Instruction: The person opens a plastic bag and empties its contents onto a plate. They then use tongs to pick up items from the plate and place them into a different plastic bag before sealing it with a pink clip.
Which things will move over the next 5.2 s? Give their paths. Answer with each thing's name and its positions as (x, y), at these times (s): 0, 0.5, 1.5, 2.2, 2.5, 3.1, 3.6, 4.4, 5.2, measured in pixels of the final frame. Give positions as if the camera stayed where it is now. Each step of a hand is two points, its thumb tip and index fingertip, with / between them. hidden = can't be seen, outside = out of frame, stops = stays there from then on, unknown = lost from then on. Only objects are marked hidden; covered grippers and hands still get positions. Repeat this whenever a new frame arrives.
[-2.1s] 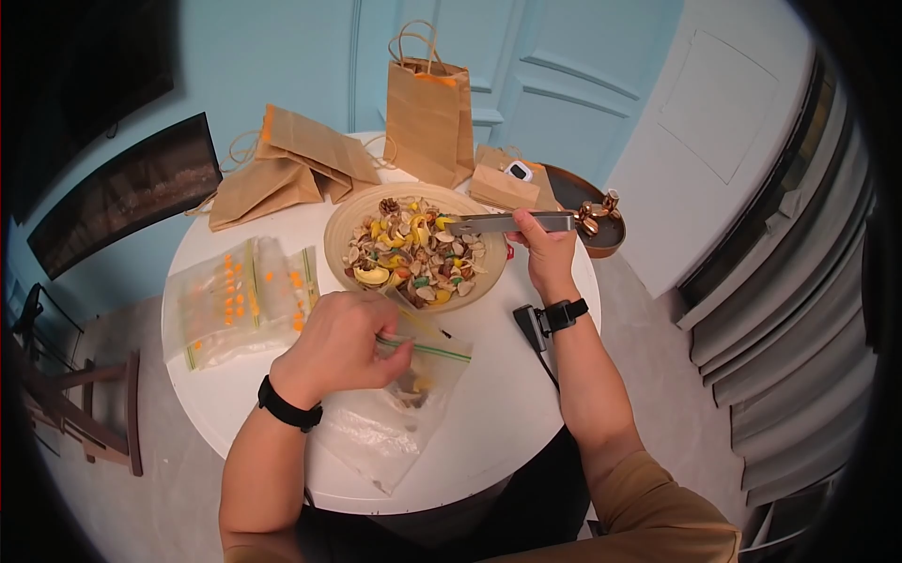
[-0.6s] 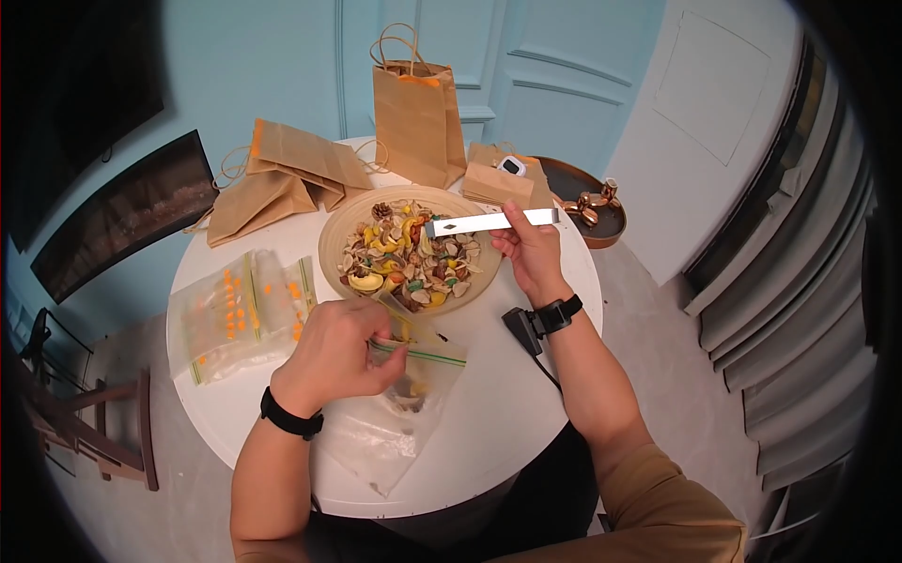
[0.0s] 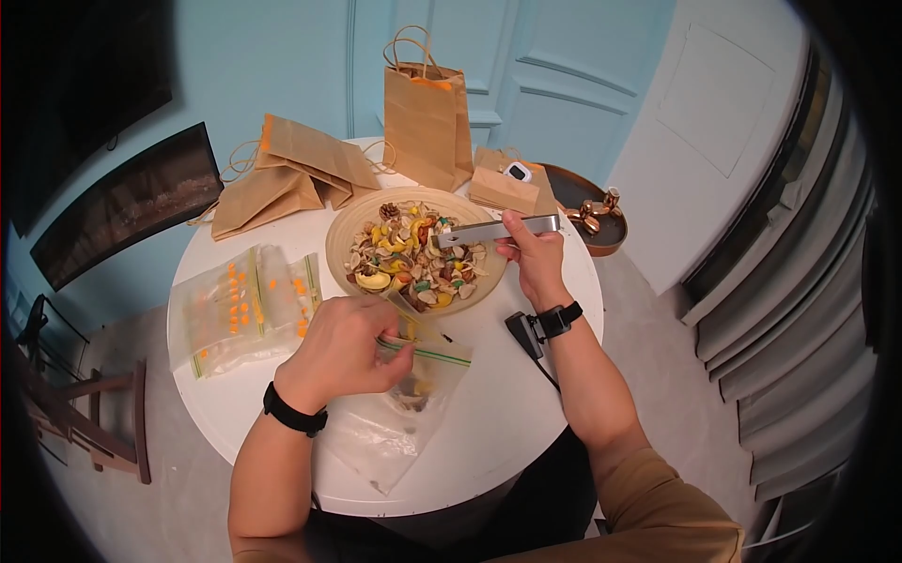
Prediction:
metal tongs: (496, 231) (495, 230) (485, 242) (491, 237) (495, 234) (499, 240) (478, 288) (517, 220) (511, 226)
clear zip bag with green seal: (399, 405) (400, 404) hidden hidden (399, 405) (397, 402) (395, 398) (381, 368) (386, 377)
right hand: (507, 215)/(508, 212) (505, 216)/(507, 213) (488, 225)/(492, 223) (495, 224)/(496, 222) (501, 221)/(503, 218) (512, 227)/(510, 220) (481, 289)/(470, 270) (534, 204)/(527, 208) (516, 212)/(516, 212)

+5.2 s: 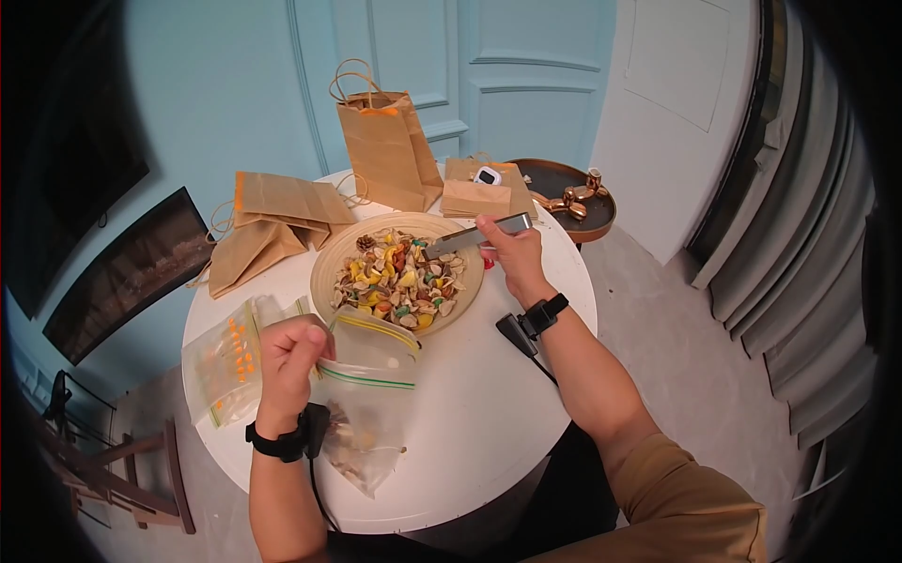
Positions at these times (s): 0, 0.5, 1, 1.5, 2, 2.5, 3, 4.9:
metal tongs: (478, 235) (467, 243) (470, 243) (473, 241) (474, 235) (470, 237) (445, 290) (472, 243)
clear zip bag with green seal: (366, 404) (385, 407) (386, 405) stops
left hand: (318, 328)/(324, 358) (354, 368)/(367, 364) (350, 361)/(362, 357) (354, 355)/(364, 353) (356, 353)/(365, 349) (352, 350)/(361, 345) (347, 347)/(356, 342) (353, 353)/(360, 354)
right hand: (479, 221)/(482, 220) (461, 240)/(470, 232) (467, 236)/(472, 234) (474, 230)/(475, 231) (482, 222)/(482, 222) (481, 223)/(480, 220) (453, 277)/(445, 263) (478, 221)/(482, 237)

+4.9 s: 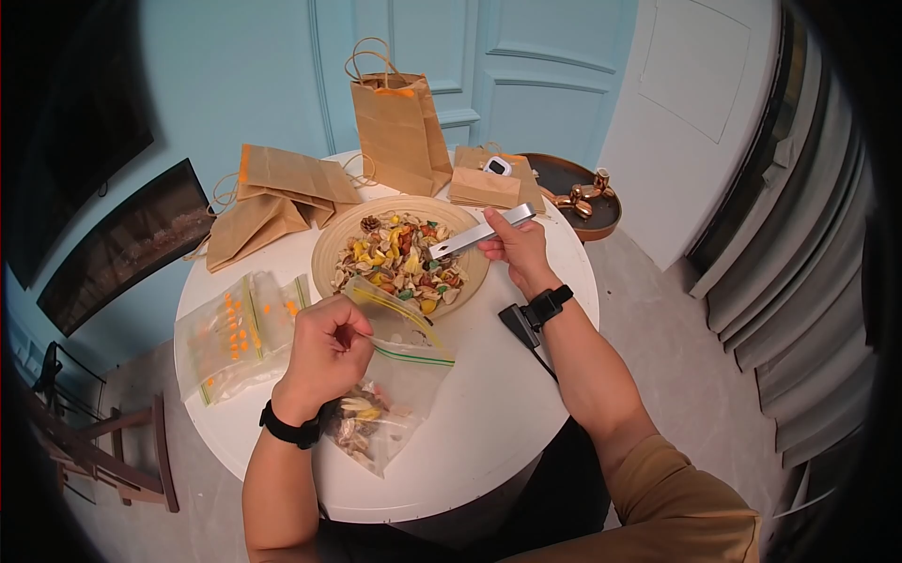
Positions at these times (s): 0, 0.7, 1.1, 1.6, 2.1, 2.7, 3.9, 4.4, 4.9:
metal tongs: (481, 231) (487, 224) (485, 222) (454, 269) (512, 216) (483, 232) (490, 221) (464, 245) (478, 227)
right hand: (488, 209)/(491, 225) (497, 206)/(494, 213) (501, 203)/(495, 208) (466, 234)/(453, 231) (525, 190)/(523, 209) (488, 211)/(494, 222) (499, 205)/(498, 212) (477, 220)/(471, 227) (495, 207)/(484, 212)

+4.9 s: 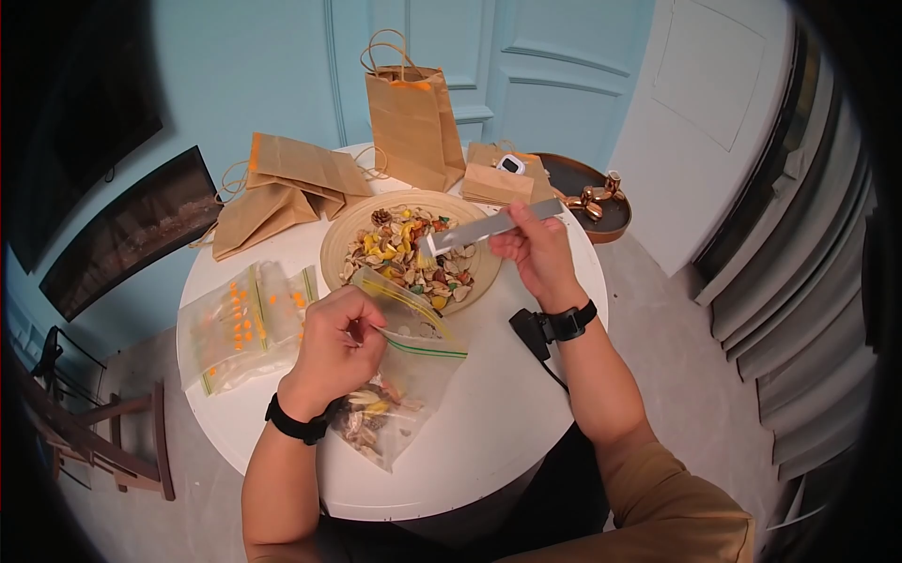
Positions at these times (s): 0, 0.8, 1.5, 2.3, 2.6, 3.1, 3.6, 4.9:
metal tongs: (493, 225) (491, 229) (492, 229) (487, 240) (475, 266) (472, 261) (485, 231) (486, 238)
clear zip bag with green seal: (397, 377) (397, 378) (400, 380) (399, 373) (399, 371) (411, 352) (411, 352) (397, 379)
left hand: (371, 328)/(375, 325) (373, 331)/(376, 328) (369, 337)/(380, 327) (364, 324)/(363, 314) (364, 320)/(362, 314) (424, 475)/(449, 444) outside (386, 340)/(388, 335)
right hand: (512, 206)/(500, 210) (500, 212)/(500, 220) (499, 213)/(500, 223) (500, 219)/(494, 217) (475, 251)/(467, 227) (483, 234)/(472, 228) (507, 208)/(495, 220) (496, 215)/(497, 227)

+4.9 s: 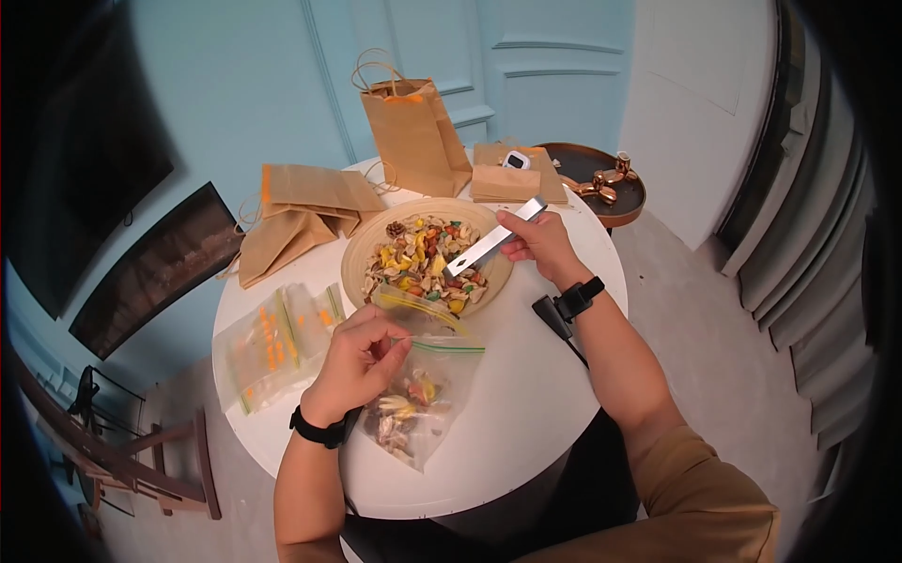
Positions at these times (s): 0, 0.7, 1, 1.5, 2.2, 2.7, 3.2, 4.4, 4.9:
metal tongs: (495, 238) (489, 244) (491, 241) (495, 229) (479, 274) (522, 246) (517, 249) (478, 269) (518, 232)
right hand: (500, 215)/(505, 226) (489, 230)/(494, 238) (488, 231)/(494, 238) (499, 217)/(498, 223) (484, 257)/(471, 261) (523, 230)/(521, 234) (512, 245)/(515, 245) (479, 252)/(480, 253) (520, 205)/(520, 207)

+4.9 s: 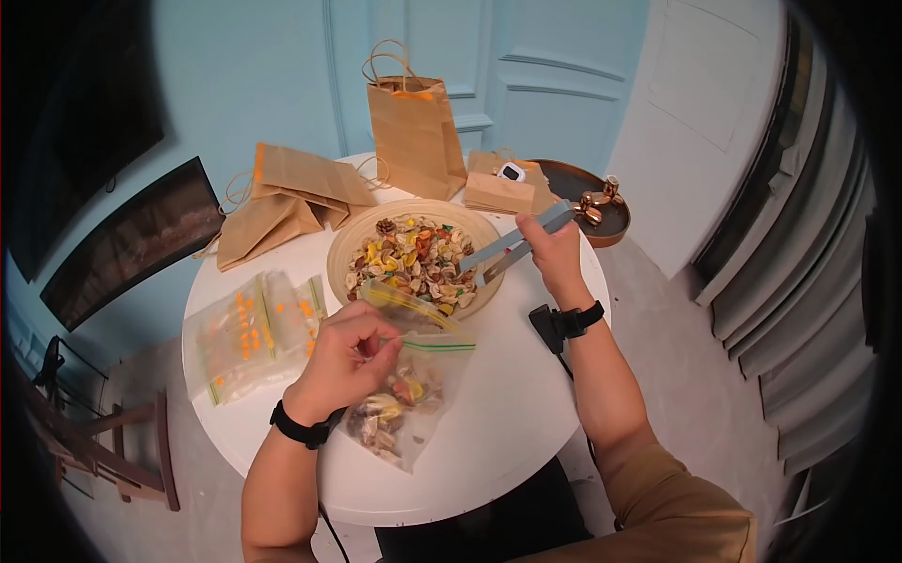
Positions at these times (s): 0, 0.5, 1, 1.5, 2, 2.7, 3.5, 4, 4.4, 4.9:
metal tongs: (517, 241) (492, 247) (485, 248) (487, 247) (497, 232) (475, 276) (518, 227) (496, 234) (492, 232) (488, 231)
right hand: (522, 214)/(521, 217) (494, 229)/(502, 248) (487, 233)/(496, 249) (491, 233)/(492, 242) (507, 218)/(506, 222) (483, 250)/(479, 257) (525, 211)/(525, 223) (500, 221)/(505, 233) (497, 222)/(502, 235) (496, 222)/(496, 237)

